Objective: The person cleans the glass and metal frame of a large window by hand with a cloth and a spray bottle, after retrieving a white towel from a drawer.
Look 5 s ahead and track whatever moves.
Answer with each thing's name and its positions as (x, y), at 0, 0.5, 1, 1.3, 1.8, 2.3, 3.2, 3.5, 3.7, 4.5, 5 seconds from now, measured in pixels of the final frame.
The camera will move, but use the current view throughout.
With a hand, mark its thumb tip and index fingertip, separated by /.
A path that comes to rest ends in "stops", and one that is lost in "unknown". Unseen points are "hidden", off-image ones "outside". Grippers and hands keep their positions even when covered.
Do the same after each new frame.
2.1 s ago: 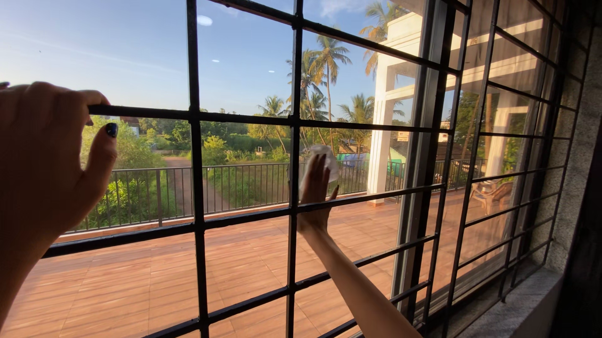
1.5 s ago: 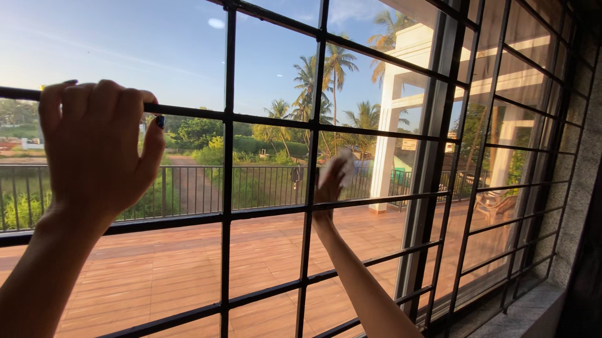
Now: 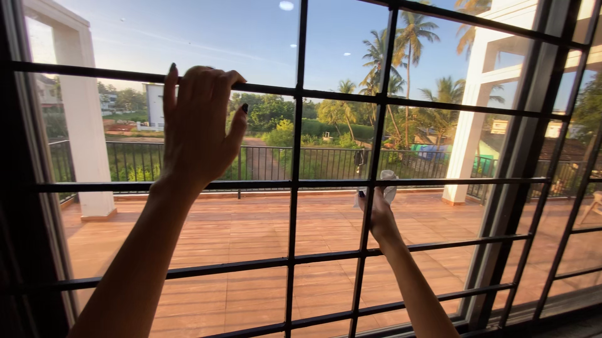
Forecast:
white tissue wipe: (384, 186) (341, 203) (307, 210) (299, 222) (278, 224) (287, 192) (405, 192) (418, 170) (428, 165) (429, 106) (453, 105)
black-framed sliding window pane: (292, 150) (292, 150) (292, 150) (292, 150) (278, 153) (326, 153) (430, 138) (450, 146) (460, 152) (528, 149) (546, 140)
left hand: (240, 111)/(236, 80) (158, 235)/(159, 213) (147, 201)/(72, 171) (171, 200)/(95, 178) (188, 213)/(118, 187) (242, 237)/(219, 187) (279, 215)/(277, 164) (291, 227)/(304, 167) (308, 230)/(324, 168) (380, 224)/(396, 182) (366, 199)/(366, 153)
right hand: (361, 197)/(368, 184) (322, 222)/(326, 199) (302, 210)/(301, 204) (299, 219)/(295, 210) (278, 216)/(277, 209) (287, 197)/(288, 189) (420, 194)/(420, 179) (430, 176)/(432, 159) (437, 170)/(441, 151) (394, 150)/(424, 111) (414, 141)/(441, 109)

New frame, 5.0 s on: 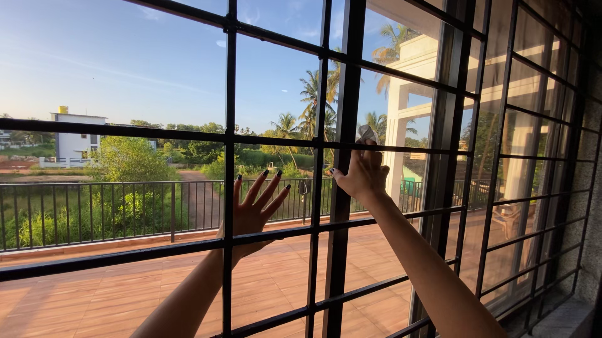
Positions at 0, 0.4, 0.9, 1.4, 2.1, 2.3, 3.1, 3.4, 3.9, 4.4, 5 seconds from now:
white tissue wipe: (366, 137) (396, 130) (417, 140) (430, 148) (439, 149) (438, 157) (362, 210) (318, 257) outside hidden hidden
black-framed sliding window pane: (442, 169) (459, 172) (473, 167) (479, 168) (475, 171) (476, 175) (499, 166) stops
left hand: (288, 238)/(284, 188) (291, 234)/(289, 186) (289, 237)/(290, 189) (284, 233)/(291, 192) (281, 227)/(280, 186) (276, 222)/(275, 184) (132, 274)/(154, 232) outside unknown
right hand: (335, 173)/(356, 141) (365, 171)/(388, 134) (389, 174)/(409, 148) (401, 178)/(422, 158) (412, 179)/(433, 153) (412, 184)/(430, 160) (369, 198)/(369, 188) (326, 247)/(328, 234) outside unknown

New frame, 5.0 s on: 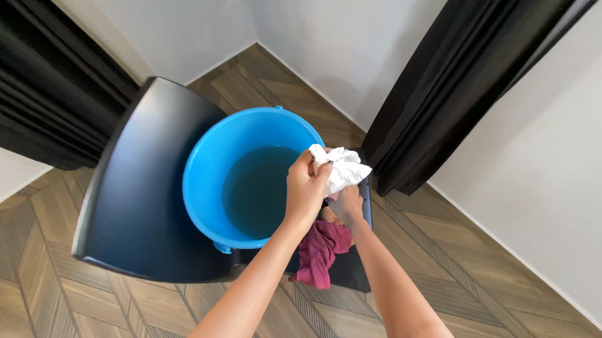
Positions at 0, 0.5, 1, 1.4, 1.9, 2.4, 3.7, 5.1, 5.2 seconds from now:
white tissue wipe: (341, 168) (351, 144) outside outside outside outside hidden hidden hidden
pink spray bottle: (437, 194) (405, 180) hidden hidden hidden hidden hidden hidden hidden
left hand: (327, 165)/(331, 154) (340, 144)/(340, 139) outside outside outside outside unknown
right hand: (326, 196)/(338, 173) (382, 173)/(391, 164) outside unknown

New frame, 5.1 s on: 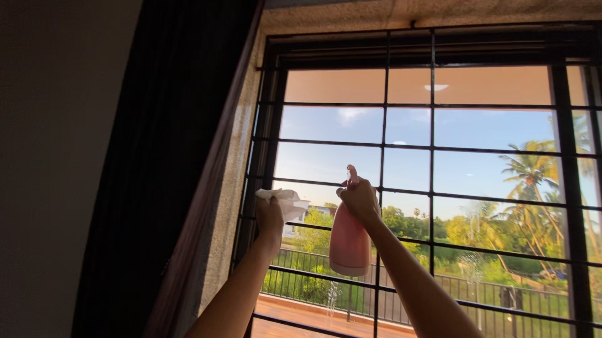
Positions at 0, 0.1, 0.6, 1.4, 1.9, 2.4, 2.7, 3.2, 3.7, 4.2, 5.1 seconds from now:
white tissue wipe: (284, 203) (271, 201) (290, 195) (348, 217) (135, 310) outside hidden hidden hidden hidden hidden
pink spray bottle: (350, 233) (339, 229) (392, 223) (415, 232) outside outside outside outside outside outside hidden
maroon cloth: hidden hidden hidden hidden hidden hidden hidden hidden outside outside (356, 292)
left hand: (275, 196)/(278, 192) (261, 196)/(266, 193) (287, 191)/(291, 187) (334, 209)/(336, 204) (121, 312)/(127, 303) unknown
right hand: (342, 189)/(348, 178) (332, 188)/(335, 187) (393, 177)/(399, 178) (398, 189)/(404, 166) (187, 325)/(189, 324) outside outside unknown

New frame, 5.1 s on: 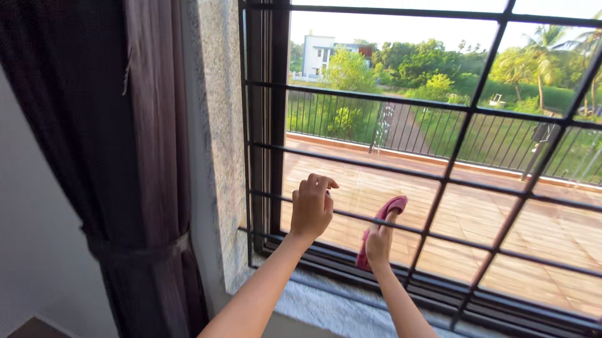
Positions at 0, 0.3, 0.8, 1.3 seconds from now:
maroon cloth: (381, 228) (378, 163) (353, 192) (292, 178)
left hand: (325, 198)/(332, 188) (324, 191)/(331, 175) (327, 188)/(321, 161) (328, 187)/(320, 162)
right hand: (376, 220)/(398, 204) (359, 166)/(378, 160) (359, 208)/(360, 196) (324, 208)/(324, 191)

